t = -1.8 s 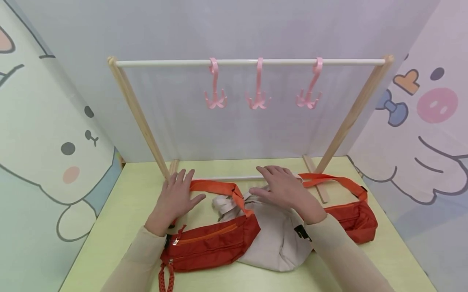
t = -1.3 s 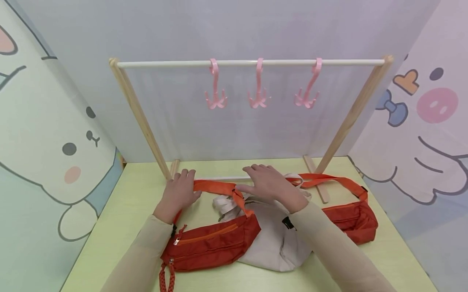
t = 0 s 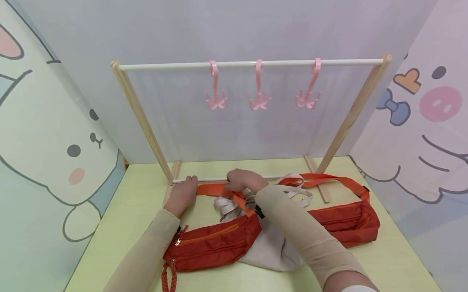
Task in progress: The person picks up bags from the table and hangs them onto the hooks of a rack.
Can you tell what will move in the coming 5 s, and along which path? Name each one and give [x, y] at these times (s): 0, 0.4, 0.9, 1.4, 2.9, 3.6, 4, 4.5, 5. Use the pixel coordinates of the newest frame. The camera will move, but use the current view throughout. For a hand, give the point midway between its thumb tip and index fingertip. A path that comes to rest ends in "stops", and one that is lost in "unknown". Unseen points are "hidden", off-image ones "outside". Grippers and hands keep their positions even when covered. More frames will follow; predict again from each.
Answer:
red waist bag with braided zipper pull: [214, 245] [214, 245] [212, 245] [211, 246] [207, 207] [221, 192] [221, 187] [218, 180] [219, 178]
left hand: [192, 188] [191, 183] [185, 172] [175, 159] [154, 121] [178, 114] [185, 112] [182, 103] [185, 97]
right hand: [228, 191] [229, 191] [219, 179] [208, 184] [209, 141] [229, 110] [233, 99] [233, 91] [235, 89]

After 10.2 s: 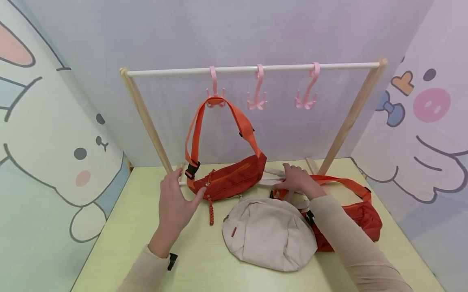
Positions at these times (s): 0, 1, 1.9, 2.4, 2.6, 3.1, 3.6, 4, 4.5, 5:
red waist bag with braided zipper pull: [230, 179] [230, 179] [230, 179] [229, 178] [230, 178] [229, 179] [227, 179] [225, 179] [225, 190] [225, 190]
beige shoulder bag: [269, 234] [269, 234] [268, 236] [267, 236] [267, 236] [266, 237] [272, 236] [274, 240] [274, 247] [269, 241]
left hand: [192, 180] [229, 206] [249, 207] [247, 193] [247, 193] [246, 194] [244, 192] [250, 188] [290, 172] [258, 147]
right hand: [279, 177] [277, 175] [280, 167] [281, 171] [285, 171] [309, 159] [327, 147] [325, 138] [317, 129] [324, 126]

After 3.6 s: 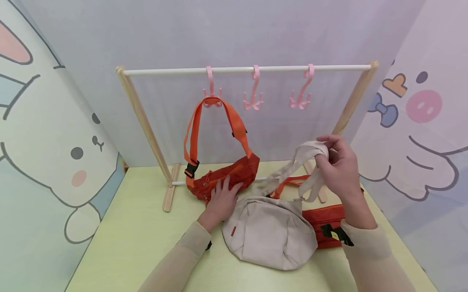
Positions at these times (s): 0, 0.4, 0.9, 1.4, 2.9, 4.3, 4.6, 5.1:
beige shoulder bag: [269, 233] [271, 235] [273, 239] [266, 235] [261, 241] [250, 204] stops
left hand: [240, 192] [246, 187] [286, 171] [255, 146] [251, 125] [234, 97] [232, 101] [234, 108]
right hand: [322, 146] [320, 137] [312, 128] [319, 125] [261, 128] [270, 92] [269, 94] [267, 100]

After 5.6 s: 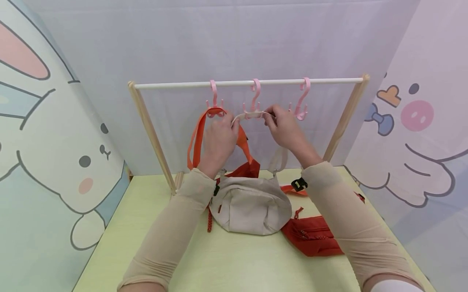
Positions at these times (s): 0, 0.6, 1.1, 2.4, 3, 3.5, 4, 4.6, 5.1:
left hand: [237, 124] [234, 138] [234, 149] [230, 157] [227, 164] [230, 172] [233, 181] [240, 191] [245, 200]
right hand: [264, 115] [265, 126] [265, 135] [266, 150] [274, 158] [285, 165] [300, 172] [317, 179] [324, 185]

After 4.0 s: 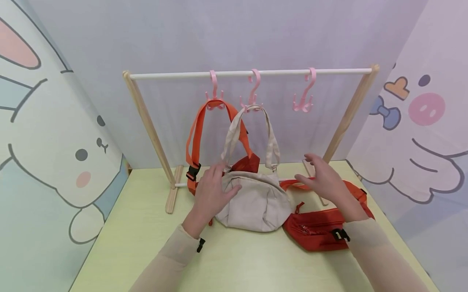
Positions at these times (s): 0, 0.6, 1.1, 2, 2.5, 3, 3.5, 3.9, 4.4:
red waist bag with orange strap: [326, 229] [326, 229] [326, 229] [325, 225] [326, 225] [329, 225] [334, 223] [338, 214] [342, 207]
left hand: [234, 177] [241, 186] [246, 196] [252, 207] stops
right hand: [303, 167] [319, 174] [327, 180] [325, 185] [332, 182] [345, 169] [361, 156] [374, 147] [391, 139]

